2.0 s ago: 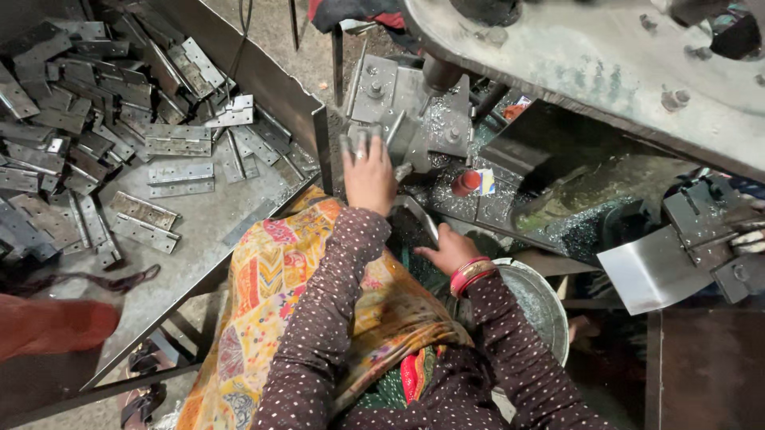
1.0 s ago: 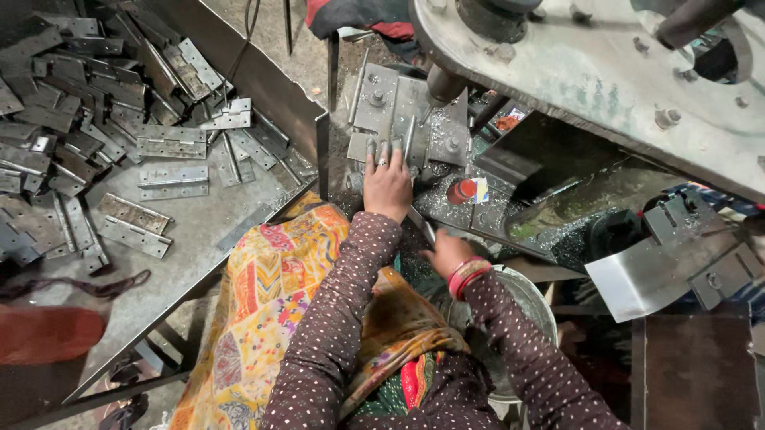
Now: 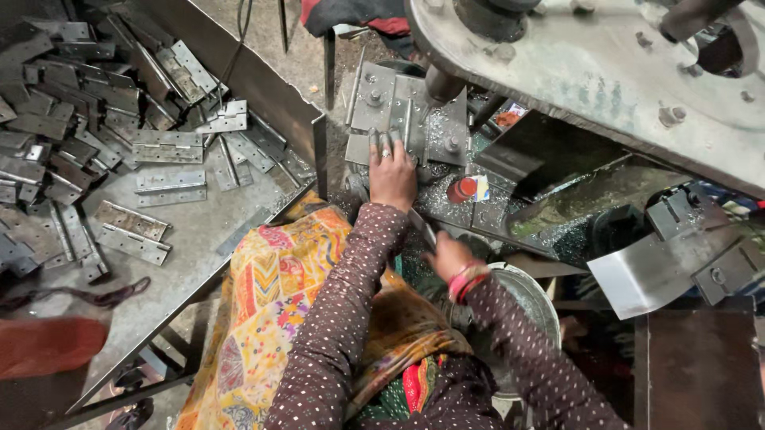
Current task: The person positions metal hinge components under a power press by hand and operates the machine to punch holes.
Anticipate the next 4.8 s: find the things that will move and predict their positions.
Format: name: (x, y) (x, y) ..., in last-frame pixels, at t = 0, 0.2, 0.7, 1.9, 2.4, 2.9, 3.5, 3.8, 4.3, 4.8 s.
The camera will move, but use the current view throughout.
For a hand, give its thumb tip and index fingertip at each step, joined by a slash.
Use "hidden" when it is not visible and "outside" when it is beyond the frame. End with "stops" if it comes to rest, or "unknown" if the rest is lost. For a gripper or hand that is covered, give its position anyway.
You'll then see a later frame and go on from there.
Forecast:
metal lever handle: (423, 228) (423, 236) (424, 231) (420, 243) (418, 244) (425, 239) (421, 212) (422, 208) (436, 213) (447, 213)
grey steel hinge: (400, 125) (401, 127) (406, 110) (407, 94) (405, 96) (406, 98) (406, 91) stops
tarnished steel hinge: (169, 147) (169, 147) (169, 147) (169, 147) (169, 147) (169, 147) (169, 147) (169, 147) (152, 138) (151, 132)
left hand: (406, 163)/(401, 148) (405, 164)/(398, 146) (413, 153)/(406, 137) (408, 135)/(404, 131) (404, 138)/(401, 135) (407, 144)/(405, 140) (280, 199)/(267, 178) (219, 210)/(208, 202) (180, 157)/(167, 128) (160, 136)/(165, 132)
right hand: (424, 256)/(442, 244) (422, 261)/(438, 251) (424, 257)/(443, 246) (417, 267)/(433, 259) (416, 267)/(433, 261) (423, 263)/(441, 253) (429, 235)/(448, 225) (429, 223)/(447, 216) (443, 231)/(458, 222) (455, 232)/(466, 223)

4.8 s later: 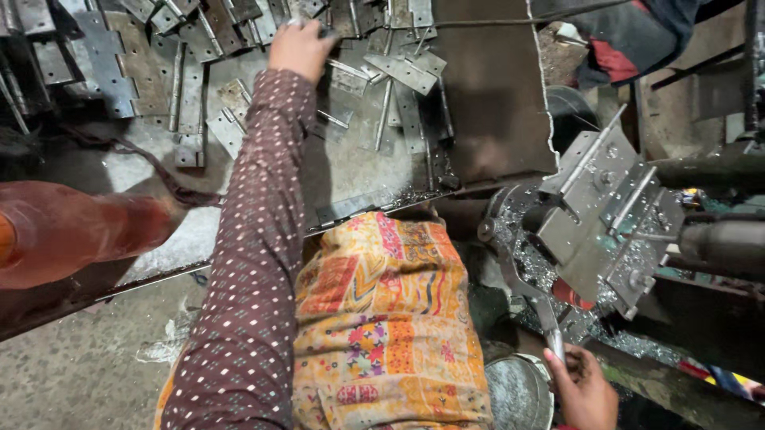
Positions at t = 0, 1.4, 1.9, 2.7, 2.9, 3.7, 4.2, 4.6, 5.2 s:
metal lever handle: (550, 325) (543, 347) (544, 349) (508, 343) (529, 331) (513, 337) (524, 325) (516, 332) (520, 318)
tarnished steel hinge: (306, 26) (566, 260) (564, 250) (581, 232) (579, 234) (588, 218) (590, 223) (595, 225) (607, 200)
left hand: (321, 45)/(326, 43) (571, 316)/(577, 286) (574, 298)/(575, 268) (587, 278)/(586, 255) (581, 277)/(579, 256) (586, 265)/(585, 238) (585, 272)/(584, 245) (582, 278)/(581, 263) (592, 249)/(590, 235)
right hand: (549, 354)/(561, 348) (513, 358)/(543, 347) (518, 359)/(541, 344) (482, 354)/(503, 352) (501, 349)/(528, 348) (491, 354)/(512, 349) (503, 343)/(525, 345) (494, 352)/(517, 352) (499, 348)/(522, 344)

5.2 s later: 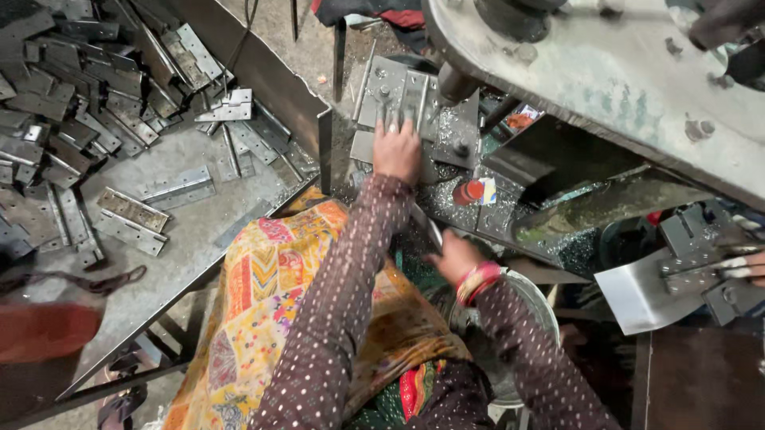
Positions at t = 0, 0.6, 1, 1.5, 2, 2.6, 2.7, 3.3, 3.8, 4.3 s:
metal lever handle: (427, 225) (429, 228) (422, 246) (440, 237) (440, 237) (433, 228) (433, 231) (430, 226) (431, 225) (425, 237)
tarnished steel hinge: (415, 102) (416, 98) (415, 90) (427, 171) (427, 144) (426, 152) (420, 145) (418, 139) (415, 127) (411, 121)
left hand: (412, 139)/(410, 132) (414, 135)/(411, 131) (412, 133)/(409, 128) (420, 205)/(418, 185) (442, 157)/(442, 149) (418, 183)/(407, 161) (413, 177)/(411, 153) (413, 173)/(410, 158) (414, 163)/(409, 145) (412, 158)/(406, 141)
right hand: (429, 258)/(448, 245) (425, 255)/(447, 246) (417, 273)/(434, 257) (450, 227)/(477, 211) (448, 230)/(475, 212) (427, 258)/(449, 238) (427, 259)/(448, 242) (431, 257)/(450, 244) (429, 252)/(449, 241) (425, 262)/(443, 251)

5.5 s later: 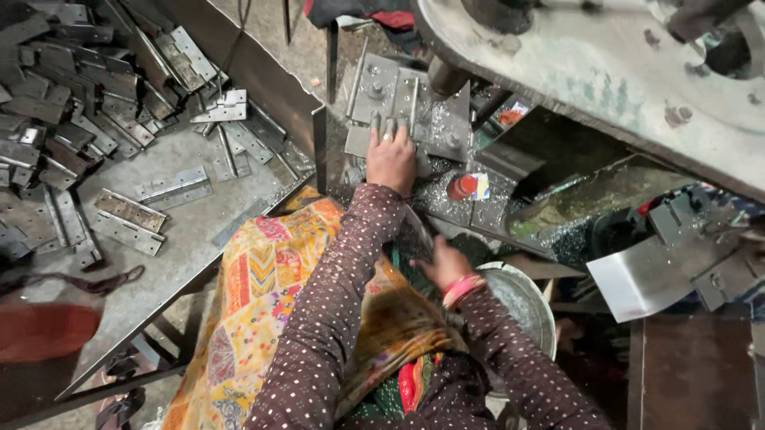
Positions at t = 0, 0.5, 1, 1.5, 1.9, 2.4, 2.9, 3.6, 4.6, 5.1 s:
tarnished steel hinge: (406, 103) (406, 85) (408, 96) (408, 96) (408, 96) (408, 96) (408, 96) (408, 96) hidden hidden
shiny steel hinge: (224, 106) (224, 106) (224, 106) (216, 108) (205, 119) (351, 138) (386, 157) (408, 137) (406, 120) (410, 107)
left hand: (407, 146)/(404, 138) (408, 131)/(406, 131) (272, 188)/(254, 161) (240, 114)/(233, 96) (208, 139)/(210, 122) (343, 113)/(346, 86) (394, 183)/(378, 160) (409, 164)/(402, 149) (411, 152)/(401, 140) (416, 146)/(409, 137)
right hand: (414, 262)/(440, 244) (411, 265)/(428, 254) (419, 258)/(443, 243) (425, 259)/(443, 247) (425, 263)/(445, 244) (422, 263)/(441, 253) (421, 263)/(443, 250) (416, 270)/(433, 258) (419, 270)/(436, 260) (421, 257)/(443, 245)

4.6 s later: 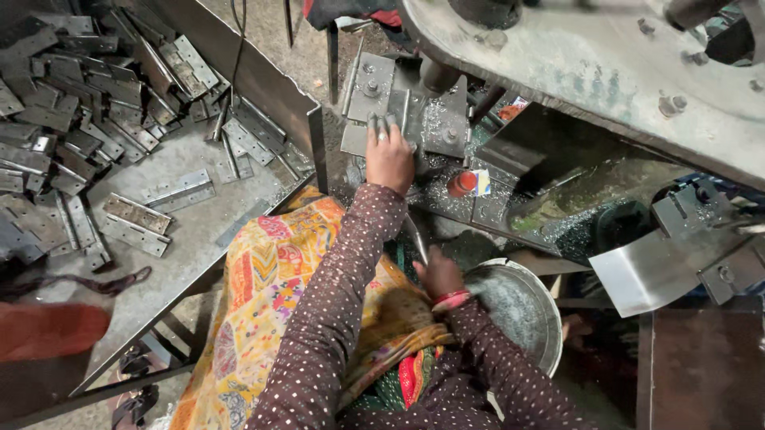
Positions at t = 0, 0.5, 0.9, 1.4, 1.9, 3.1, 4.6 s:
metal lever handle: (416, 239) (420, 224) (418, 222) (418, 240) (428, 226) (416, 238) (420, 231)
shiny steel hinge: (398, 113) (402, 101) (399, 94) (405, 88) (411, 166) (402, 129) (401, 116)
left hand: (404, 145)/(395, 134) (409, 140)/(403, 131) (403, 139)/(398, 130) (402, 128)/(400, 126) (401, 193)/(402, 174) (409, 165)/(402, 146) (404, 157)/(400, 144)
right hand: (414, 263)/(432, 253) (416, 250)/(438, 238) (414, 252)/(438, 230) (412, 265)/(433, 253) (441, 218)/(467, 203) (413, 265)/(430, 250) (416, 260)/(438, 243)

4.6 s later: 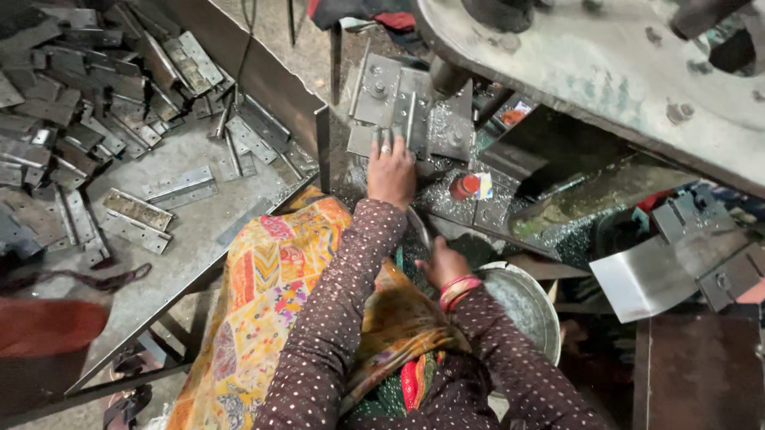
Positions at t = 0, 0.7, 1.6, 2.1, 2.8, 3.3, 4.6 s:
metal lever handle: (422, 233) (424, 220) (428, 222) (426, 217) (430, 216) (428, 222) (423, 221)
shiny steel hinge: (405, 118) (408, 97) (406, 90) stops
rusty steel hinge: (139, 210) (139, 210) (139, 210) (139, 210) (141, 231) (141, 236) (371, 142)
light grey steel hinge: (135, 233) (135, 233) (135, 233) (135, 233) (120, 252) stops
left hand: (408, 159)/(404, 146) (409, 138)/(405, 134) (299, 199)/(287, 173) (171, 216)/(154, 206) (155, 239)/(145, 234) (147, 256)/(125, 244) (377, 162)/(367, 133)
right hand: (418, 262)/(440, 245) (419, 250)/(443, 236) (424, 241)/(448, 230) (428, 239)/(450, 220) (429, 240)/(453, 224) (424, 245)/(447, 228) (417, 252)/(441, 236)

